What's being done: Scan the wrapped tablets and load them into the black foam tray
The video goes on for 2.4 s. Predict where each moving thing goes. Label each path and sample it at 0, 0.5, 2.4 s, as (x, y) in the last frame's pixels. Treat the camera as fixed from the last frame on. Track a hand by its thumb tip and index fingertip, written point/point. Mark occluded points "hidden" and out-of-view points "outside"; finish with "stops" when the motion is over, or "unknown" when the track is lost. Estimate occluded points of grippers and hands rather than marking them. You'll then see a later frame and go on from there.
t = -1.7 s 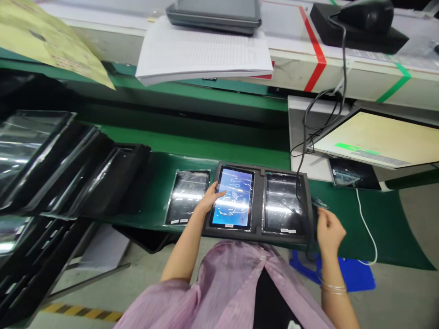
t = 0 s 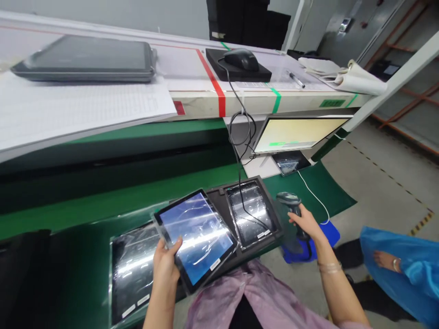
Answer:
wrapped tablet with lit blue screen: (195, 237) (203, 252) (299, 229)
handheld barcode scanner: (295, 214) (285, 205) hidden
left hand: (184, 235)/(175, 234) (190, 250)/(180, 243) (130, 277)/(115, 290)
right hand: (288, 214)/(289, 209) (283, 203)/(285, 198) (324, 240)/(316, 227)

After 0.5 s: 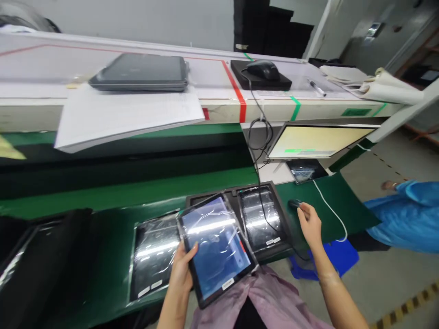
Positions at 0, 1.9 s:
wrapped tablet with lit blue screen: (215, 247) (312, 239)
wrapped tablet with dark screen: (155, 256) (164, 250)
left hand: (205, 242)/(195, 235) (152, 258)/(139, 267)
right hand: (297, 210)/(299, 205) (341, 255)/(332, 240)

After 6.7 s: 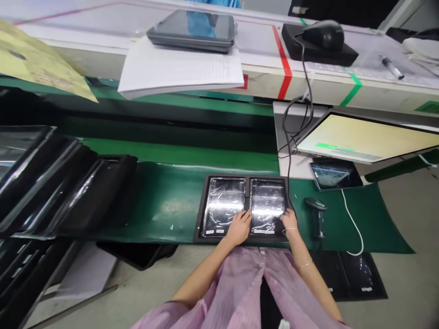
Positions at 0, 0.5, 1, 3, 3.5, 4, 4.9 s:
wrapped tablet with grey logo back: (268, 207) (264, 206) (243, 194) (290, 196) (279, 200) (271, 203) (273, 204)
left hand: (248, 226)/(253, 216) (252, 216)/(256, 211) (239, 204)/(238, 197) (227, 187)/(225, 180) (219, 210)/(206, 213) (219, 206)/(209, 209) (276, 213)/(278, 207)
right hand: (281, 214)/(285, 208) (275, 205)/(272, 201) (260, 204)/(262, 197) (307, 190)/(303, 179) unknown

